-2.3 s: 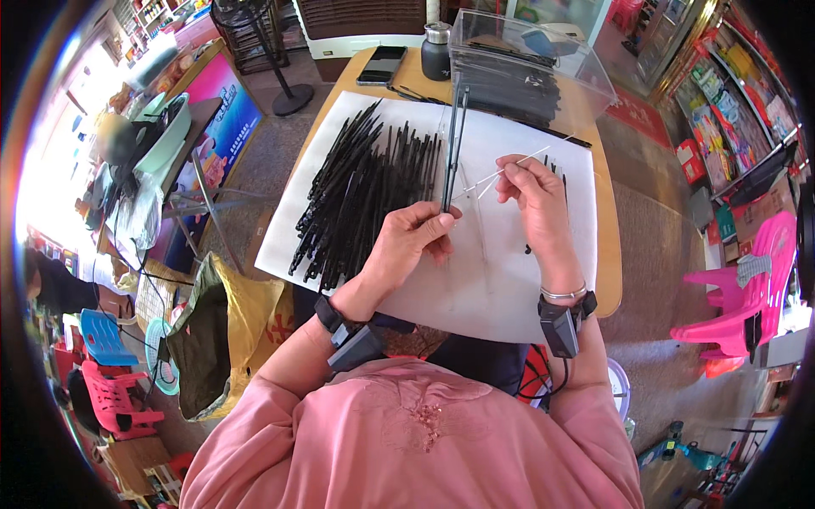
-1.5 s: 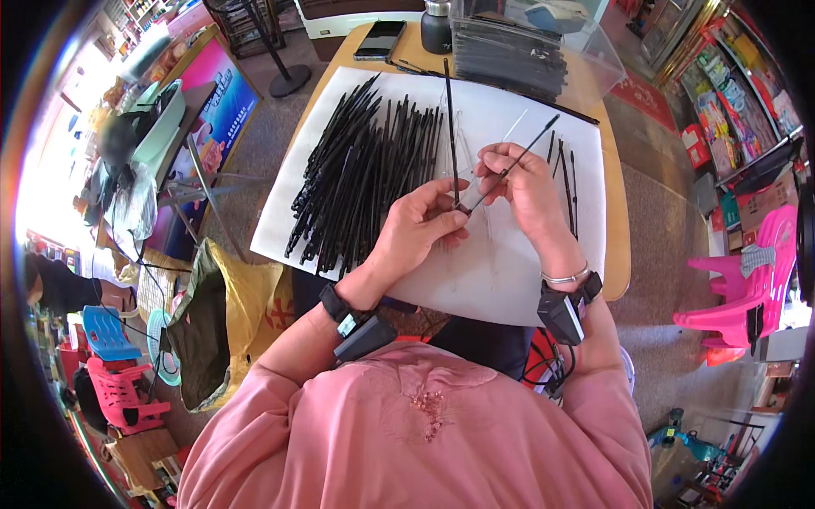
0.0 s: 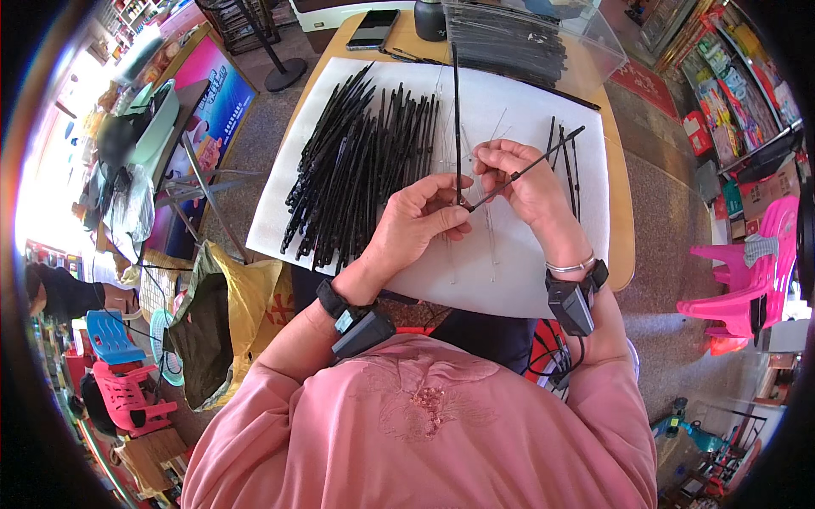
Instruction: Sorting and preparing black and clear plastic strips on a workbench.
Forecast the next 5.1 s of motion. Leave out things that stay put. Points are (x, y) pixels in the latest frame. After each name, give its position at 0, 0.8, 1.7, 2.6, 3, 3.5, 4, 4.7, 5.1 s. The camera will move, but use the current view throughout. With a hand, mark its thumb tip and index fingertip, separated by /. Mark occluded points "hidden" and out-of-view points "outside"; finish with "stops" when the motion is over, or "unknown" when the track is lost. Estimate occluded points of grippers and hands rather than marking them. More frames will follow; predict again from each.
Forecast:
black hinged rib: (458, 150) (457, 151) (480, 167) (479, 144) (591, 166) hidden hidden hidden hidden
black hinged rib: hidden hidden hidden hidden hidden hidden hidden (427, 153) (460, 151)
left hand: (465, 212)/(468, 183) (461, 212)/(467, 195) (460, 194)/(462, 186) (466, 198)/(463, 185) (456, 240)/(437, 225) (433, 232)/(437, 198) (456, 225)/(457, 197) (403, 202)/(403, 187) (432, 215)/(433, 200)
right hand: (485, 149)/(478, 154) (482, 150)/(477, 157) (489, 166)/(477, 158) (478, 149)/(479, 151) (581, 160)/(590, 156) (552, 168)/(562, 145) (463, 173)/(473, 167) (495, 150)/(502, 154) (456, 161)/(465, 165)

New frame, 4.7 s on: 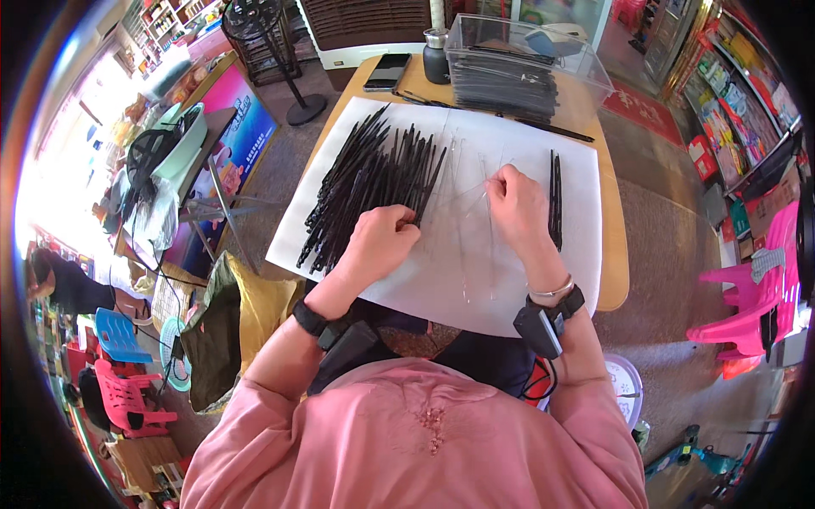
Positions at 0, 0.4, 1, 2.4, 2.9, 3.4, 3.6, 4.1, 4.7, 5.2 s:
black hinged rib: (430, 186) (459, 183) (446, 162) (392, 157) (369, 172) (370, 193) (372, 197) (371, 200) (377, 206) (403, 211)
left hand: (408, 229)/(409, 216) (434, 240)/(435, 227) (444, 214)/(444, 214) (406, 223)/(407, 218) (380, 251)/(383, 245) (378, 274)/(380, 269) (379, 277)/(380, 270) (377, 277)/(380, 270) (381, 280)/(385, 274) (396, 285)/(399, 276)
right hand: (492, 183)/(499, 186) (455, 192)/(464, 196) (511, 178)/(521, 184) (458, 211)/(453, 198) (453, 207)/(439, 199) (444, 206)/(431, 197) (444, 202)/(438, 193) (518, 202)/(527, 200) (514, 221)/(519, 222) (490, 231)/(497, 233)

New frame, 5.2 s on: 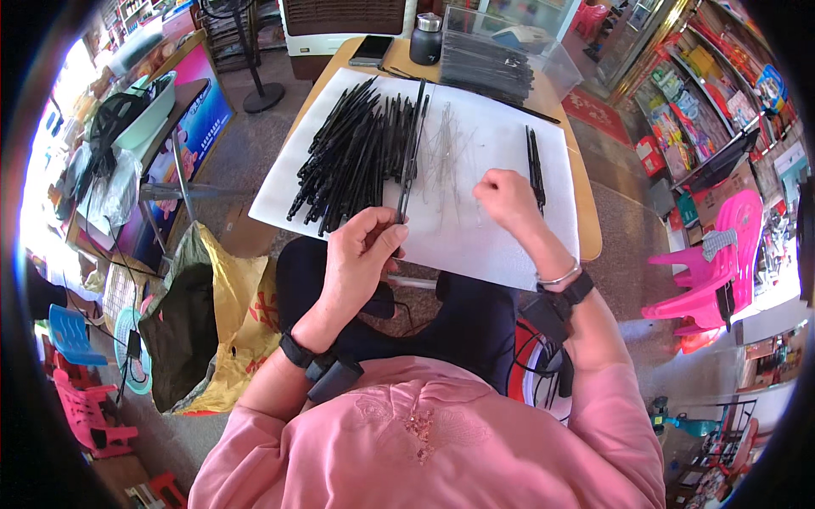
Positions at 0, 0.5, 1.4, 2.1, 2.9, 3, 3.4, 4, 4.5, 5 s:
black hinged rib: (411, 155) (454, 130) (462, 124) (456, 136) (458, 139) (455, 138) (436, 140) (438, 145) (430, 147) (448, 143)
thin silver wire: hidden (506, 164) (512, 109) (485, 135) (484, 135) (489, 130) (474, 145) (486, 140) (481, 132) (493, 133)
left hand: (402, 229)/(402, 223) (444, 188)/(446, 182) (456, 183)/(457, 175) (456, 186)/(457, 170) (459, 185)/(457, 181) (458, 184)/(454, 184) (456, 179)/(454, 181) (455, 184)/(455, 179) (460, 174)/(456, 170) (468, 172)/(465, 167)
right hand: (478, 188)/(483, 192) (510, 185)/(504, 182) (506, 133)/(501, 129) (478, 152)/(472, 152) (476, 155)/(471, 155) (476, 155)/(470, 153) (471, 165)/(465, 163) (476, 155)/(467, 156) (470, 157)/(466, 155) (479, 155)/(481, 160)

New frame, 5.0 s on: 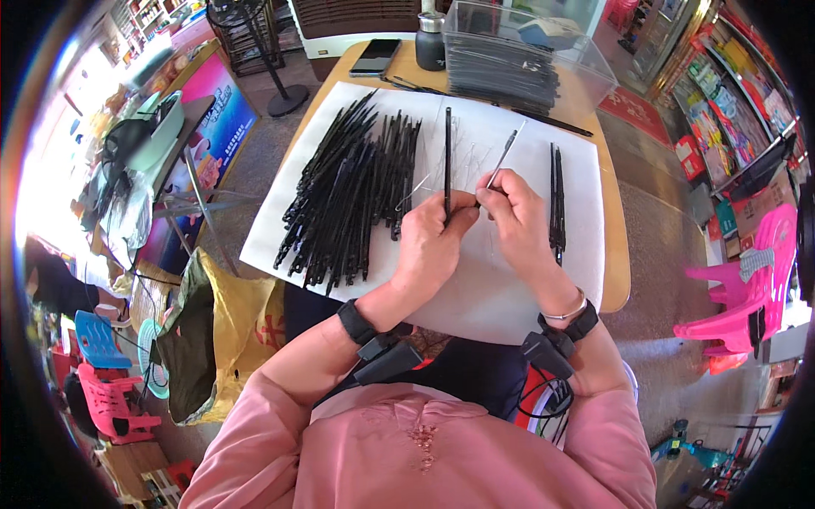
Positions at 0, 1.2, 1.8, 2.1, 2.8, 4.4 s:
black hinged rib: (448, 176) (544, 190) (544, 190) (544, 190) (544, 190) hidden
black hinged rib: hidden hidden hidden (428, 168) (362, 190) (408, 177)
left hand: (471, 211)/(469, 204) (405, 201)/(397, 199) (412, 190)/(408, 187) (417, 198)/(405, 196) (354, 199)/(356, 198) (400, 223)/(409, 217)
right hand: (484, 191)/(487, 196) (457, 188)/(459, 188) (453, 190)/(456, 197) (455, 181)/(457, 182) (440, 221)/(436, 216) (526, 154)/(520, 150)

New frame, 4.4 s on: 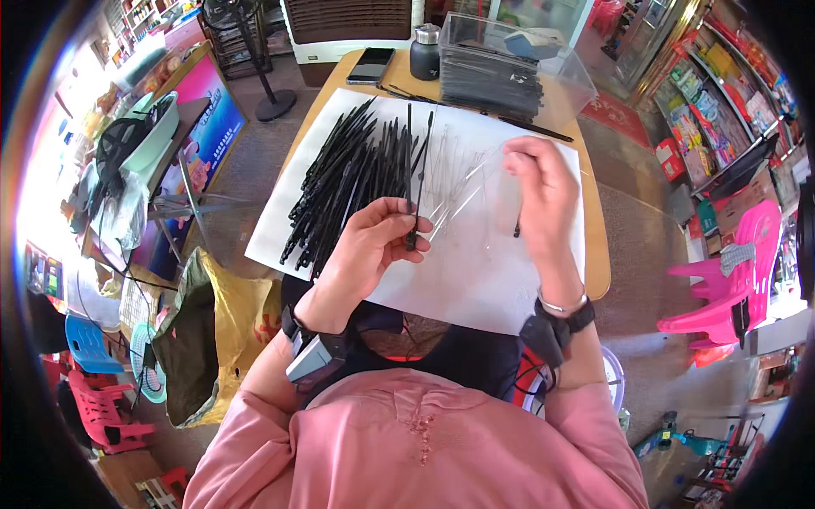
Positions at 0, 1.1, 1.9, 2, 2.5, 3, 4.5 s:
black hinged rib: (414, 176) (479, 198) (486, 184) (486, 184) (497, 194) (511, 214) (487, 204)
thin silver wire: hidden hidden (546, 202) (539, 201) (510, 213) (491, 205) (543, 224)
left hand: (407, 217)/(414, 211) (453, 233)/(458, 230) (466, 239)/(471, 220) (465, 239)/(470, 219) (467, 249)/(477, 228) (469, 264)/(483, 245) (483, 250)/(483, 243)
right hand: (519, 156)/(514, 153) (517, 220)/(520, 201) (534, 202)/(525, 201) (526, 205)/(516, 204) (510, 210)/(502, 212) (497, 219)/(491, 222) (512, 239)/(509, 228)

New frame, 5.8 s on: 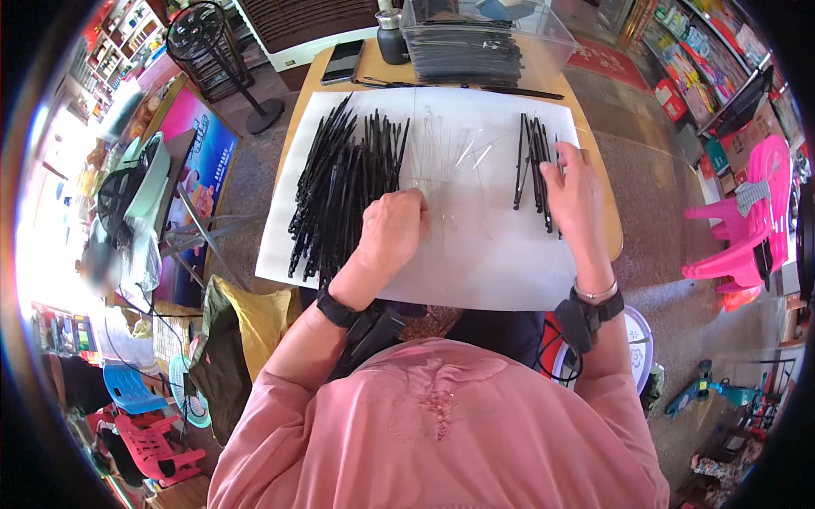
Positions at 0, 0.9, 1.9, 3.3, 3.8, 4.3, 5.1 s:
black hinged rib: hidden (375, 165) (449, 138) (468, 153) (445, 148) (417, 154) (411, 178)
thin silver wire: hidden (479, 173) (505, 141) (483, 172) (484, 136) (469, 160) (474, 144)
left hand: (425, 214)/(419, 212) (376, 191)/(378, 183) (446, 198)/(447, 179) (454, 217)/(455, 194) (456, 200)/(444, 204) (449, 188)/(449, 188) (449, 192)/(448, 184)
right hand: (553, 163)/(559, 158) (477, 134)/(474, 133) (503, 122)/(505, 124) (481, 157)/(477, 158) (481, 152)/(475, 141) (464, 166)/(459, 161) (469, 157)/(461, 160)

